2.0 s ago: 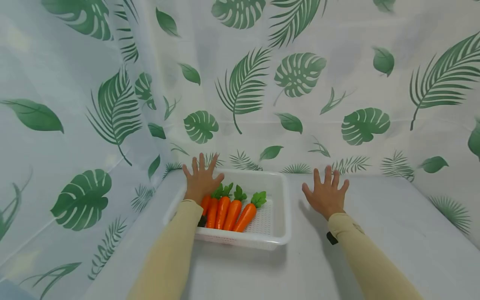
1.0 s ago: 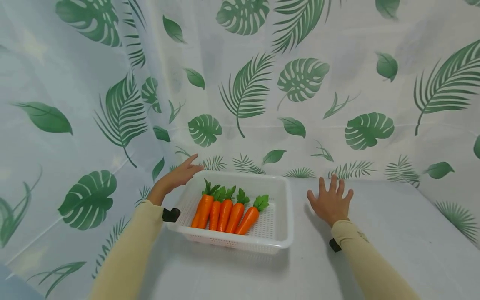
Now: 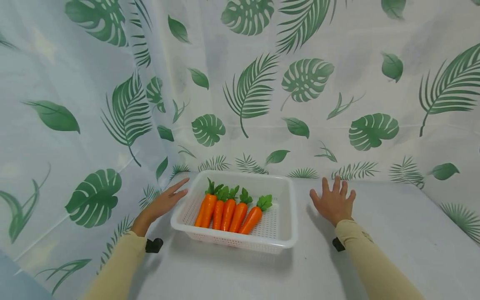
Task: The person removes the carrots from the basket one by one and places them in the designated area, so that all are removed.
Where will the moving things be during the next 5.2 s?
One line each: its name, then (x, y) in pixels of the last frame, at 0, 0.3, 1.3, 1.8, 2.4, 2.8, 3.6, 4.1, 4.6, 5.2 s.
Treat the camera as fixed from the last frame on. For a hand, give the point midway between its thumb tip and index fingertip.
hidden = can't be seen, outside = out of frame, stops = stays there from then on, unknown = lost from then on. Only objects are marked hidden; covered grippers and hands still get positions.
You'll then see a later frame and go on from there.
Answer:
right hand: (326, 186) (331, 185) (333, 169) (317, 159) (282, 166) (274, 176) (269, 189) (267, 193) (267, 199) (262, 200)

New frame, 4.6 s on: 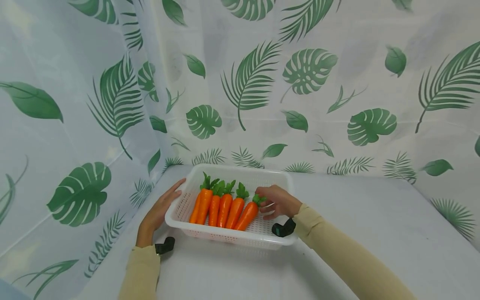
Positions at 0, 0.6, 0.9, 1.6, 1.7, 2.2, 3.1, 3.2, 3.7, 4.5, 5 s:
orange toy carrot with green leaves: (248, 214) (247, 213) (248, 212) (245, 211) (246, 210) (245, 203) (254, 193) (255, 193) (260, 194) (276, 194) (288, 193)
right hand: (265, 195) (260, 196) (256, 194) (251, 197) (251, 196) (252, 188) (259, 178) (261, 177) (266, 177) (281, 175) (292, 173)

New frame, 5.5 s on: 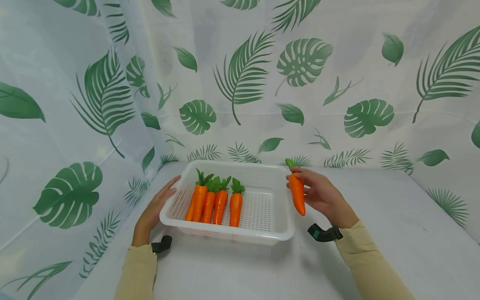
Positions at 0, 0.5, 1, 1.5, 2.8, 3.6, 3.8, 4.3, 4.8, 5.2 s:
orange toy carrot with green leaves: (297, 192) (304, 199) (306, 208) (306, 214) (303, 214) (299, 212) stops
right hand: (301, 170) (309, 179) (309, 187) (307, 195) (306, 197) (314, 189) (319, 186) (325, 180) (323, 174) (318, 168)

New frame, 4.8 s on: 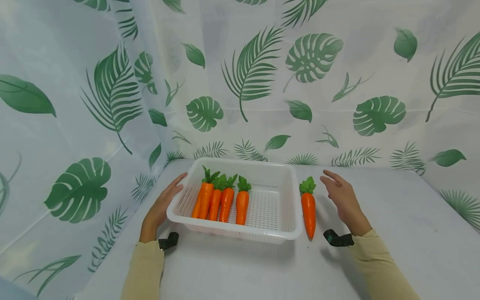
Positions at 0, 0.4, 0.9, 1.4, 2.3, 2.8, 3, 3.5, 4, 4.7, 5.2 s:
right hand: (332, 173) (327, 167) (322, 164) (316, 163) (304, 156) (296, 154) (292, 154) (279, 155) (273, 159) (265, 166) (259, 171)

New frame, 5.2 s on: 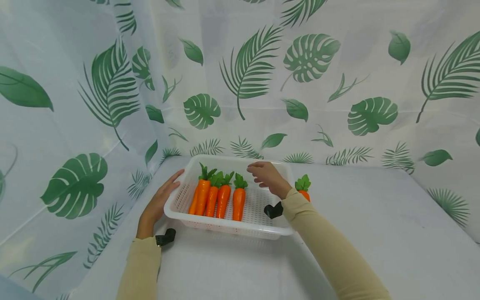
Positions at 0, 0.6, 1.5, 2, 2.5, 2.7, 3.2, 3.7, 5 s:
right hand: (256, 168) (251, 175) (245, 183) (243, 186) (240, 189) (239, 190) (239, 192) (240, 191) (240, 184)

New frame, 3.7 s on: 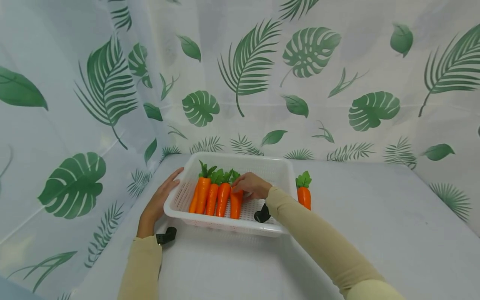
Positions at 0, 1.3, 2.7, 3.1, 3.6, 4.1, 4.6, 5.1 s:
orange toy carrot with green leaves: (236, 202) (236, 198) (236, 190) (241, 188) (254, 187) (264, 187) (270, 188) (279, 188)
right hand: (240, 189) (240, 182) (241, 173) (247, 171) (260, 170) (269, 169) (276, 169) (284, 168)

